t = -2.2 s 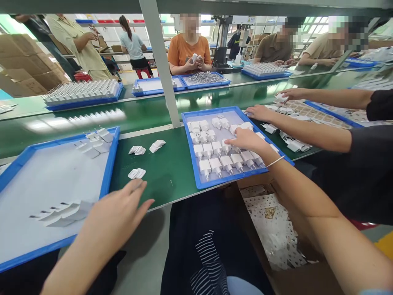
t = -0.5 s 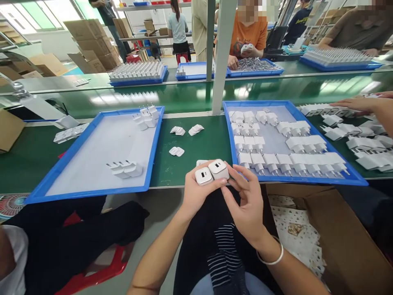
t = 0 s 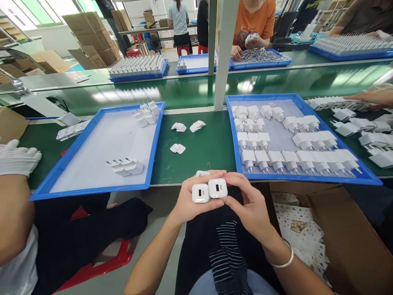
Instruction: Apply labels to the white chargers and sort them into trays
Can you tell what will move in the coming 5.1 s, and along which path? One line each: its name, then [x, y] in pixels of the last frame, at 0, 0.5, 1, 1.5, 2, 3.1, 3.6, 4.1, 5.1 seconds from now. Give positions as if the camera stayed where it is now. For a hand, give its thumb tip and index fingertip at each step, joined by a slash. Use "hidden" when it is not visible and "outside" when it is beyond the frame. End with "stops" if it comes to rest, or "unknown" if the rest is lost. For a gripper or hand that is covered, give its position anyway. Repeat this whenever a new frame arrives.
white charger: [200, 193] [205, 221] [207, 213] [208, 205] [211, 201] [224, 195] [221, 194] [221, 196] [212, 199]
white charger: [218, 188] [222, 224] [224, 213] [224, 200] [227, 196] [243, 193] [241, 193] [239, 194] [230, 198]
white printed label: hidden hidden hidden [229, 178] [228, 195] [244, 194] [241, 193] [239, 194] [230, 198]
left hand: [226, 205]/[225, 176] [222, 243]/[227, 218] [226, 231]/[229, 206] [226, 213]/[226, 194] [226, 206]/[230, 189] [243, 205]/[252, 187] [241, 204]/[248, 187] [238, 204]/[247, 188] [231, 213]/[232, 194]
right hand: [222, 195]/[223, 181] [209, 194]/[217, 201] [216, 186]/[218, 192] [233, 175]/[234, 184] [228, 192]/[237, 197] [241, 191]/[256, 197] [238, 189]/[253, 197] [234, 190]/[255, 196] [234, 176]/[239, 184]

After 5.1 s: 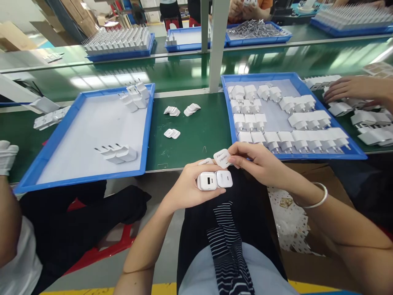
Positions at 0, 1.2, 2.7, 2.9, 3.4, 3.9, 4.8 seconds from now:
white charger: [207, 180] [211, 175] [217, 181] [219, 180] [217, 179] [214, 180] [213, 187]
white charger: [225, 179] hidden hidden hidden hidden [235, 181] hidden
white printed label: [225, 179] hidden hidden hidden hidden [233, 179] hidden
white printed label: [223, 158] [222, 172] [221, 179] [222, 179] [220, 177] [215, 180] [215, 186]
left hand: [226, 192]/[227, 175] [230, 180]/[230, 176] [231, 182]/[233, 179] [232, 183]/[233, 178] [231, 182]/[232, 179] [234, 190]/[239, 178] [237, 195]/[226, 187]
right hand: [229, 157]/[234, 164] [223, 173]/[216, 167] [220, 179]/[227, 162] [222, 179]/[228, 161] [220, 179]/[227, 160] [214, 170]/[222, 164] [224, 183]/[224, 180]

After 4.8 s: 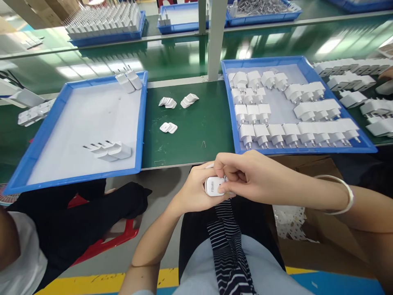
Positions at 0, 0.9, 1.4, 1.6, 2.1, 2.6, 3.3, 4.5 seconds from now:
white charger: [213, 186] hidden hidden [105, 133] stops
white charger: hidden hidden hidden hidden [279, 120] [227, 160] [211, 186] [216, 189]
white charger: hidden hidden hidden hidden [308, 101] [250, 149] [235, 183] [234, 182]
right hand: [224, 183]/[225, 180] [274, 156]/[276, 156] [290, 108]/[310, 104] [291, 111]/[308, 103] [266, 129]/[329, 93] [254, 169]/[261, 147] [249, 163]/[248, 160] [236, 182]/[247, 183]

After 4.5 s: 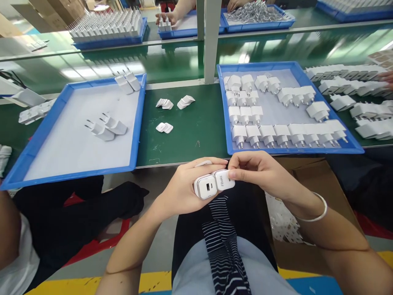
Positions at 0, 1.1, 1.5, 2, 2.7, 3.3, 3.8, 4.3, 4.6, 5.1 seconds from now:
white charger: [223, 179] [225, 180] [225, 180] [225, 191] [226, 188] [216, 178] hidden hidden hidden hidden
white printed label: [225, 179] [226, 180] [225, 180] [225, 191] [226, 188] [216, 178] hidden hidden hidden hidden
white printed label: [203, 163] [206, 163] [207, 163] [207, 169] [208, 168] [217, 151] [206, 187] [209, 186] stops
left hand: [223, 191]/[232, 173] [228, 193]/[234, 176] [228, 193]/[233, 175] [232, 211]/[239, 184] [228, 202]/[229, 184] [220, 192]/[220, 172] [225, 191]/[223, 192] stops
right hand: [224, 179]/[235, 180] [222, 179]/[238, 181] [221, 176]/[241, 180] [232, 158]/[238, 178] [212, 163]/[214, 170] [223, 155]/[216, 158] [210, 186]/[214, 188] [212, 185]/[211, 178] [211, 184]/[215, 182] [214, 183]/[219, 185]

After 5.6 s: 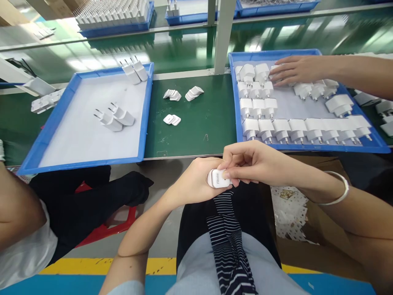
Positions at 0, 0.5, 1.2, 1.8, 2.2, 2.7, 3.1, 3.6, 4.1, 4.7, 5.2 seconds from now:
white charger: [216, 178] [215, 178] [216, 172] [218, 173] [217, 174] [215, 178] [219, 188] [216, 186] [215, 184] [215, 182] [221, 180]
white charger: hidden hidden hidden hidden hidden [234, 182] [238, 193] [238, 192] [235, 190] [236, 194] [239, 196]
white printed label: hidden hidden hidden hidden hidden [234, 182] [238, 193] [238, 192] [235, 190] [236, 195] [241, 191]
white printed label: [220, 178] [219, 177] [220, 172] [220, 173] [219, 174] [216, 179] [220, 189] [217, 186] [215, 184] [215, 182] [221, 180]
left hand: [235, 185]/[235, 184] [234, 186]/[233, 185] [234, 188]/[231, 182] [237, 192]/[235, 185] [234, 190]/[232, 184] [234, 196]/[234, 185] [233, 210]/[236, 196] [235, 213]/[246, 189] [234, 211]/[242, 185] [235, 219]/[239, 195] [239, 218]/[247, 192]
right hand: [224, 178]/[227, 175] [224, 177]/[229, 177] [227, 171]/[230, 174] [227, 173]/[228, 174] [223, 173]/[226, 174] [217, 172]/[218, 169] [214, 187]/[224, 174] [215, 170]/[221, 170] [222, 172]/[222, 171] [221, 194]/[222, 176] [227, 194]/[224, 171]

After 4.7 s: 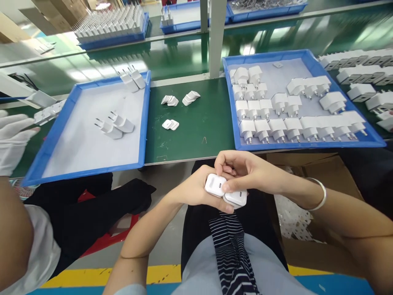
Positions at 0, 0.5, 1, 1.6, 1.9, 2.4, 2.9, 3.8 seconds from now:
white charger: [215, 185] [220, 184] [228, 174] [230, 167] [228, 167] [230, 173] [226, 173] [219, 168]
white charger: [236, 197] [239, 198] [246, 186] [252, 167] [249, 167] [253, 170] [251, 173] [241, 166]
white printed label: [236, 197] [241, 194] [248, 183] [252, 167] [249, 167] [253, 170] [251, 173] [241, 166]
white printed label: [215, 185] [220, 183] [228, 173] [230, 167] [228, 167] [231, 173] [226, 173] [219, 168]
left hand: [236, 222]/[239, 197] [241, 220]/[247, 194] [251, 203]/[245, 187] [256, 183]/[262, 158] [252, 180]/[257, 160] [258, 179]/[267, 166] [256, 185]/[265, 167] [247, 179]/[247, 163]
right hand: [221, 197]/[221, 179] [227, 197]/[223, 174] [234, 187]/[234, 165] [269, 133]/[254, 144] [247, 154]/[246, 147] [237, 167]/[240, 158] [263, 162]/[244, 157] [249, 158]/[234, 156]

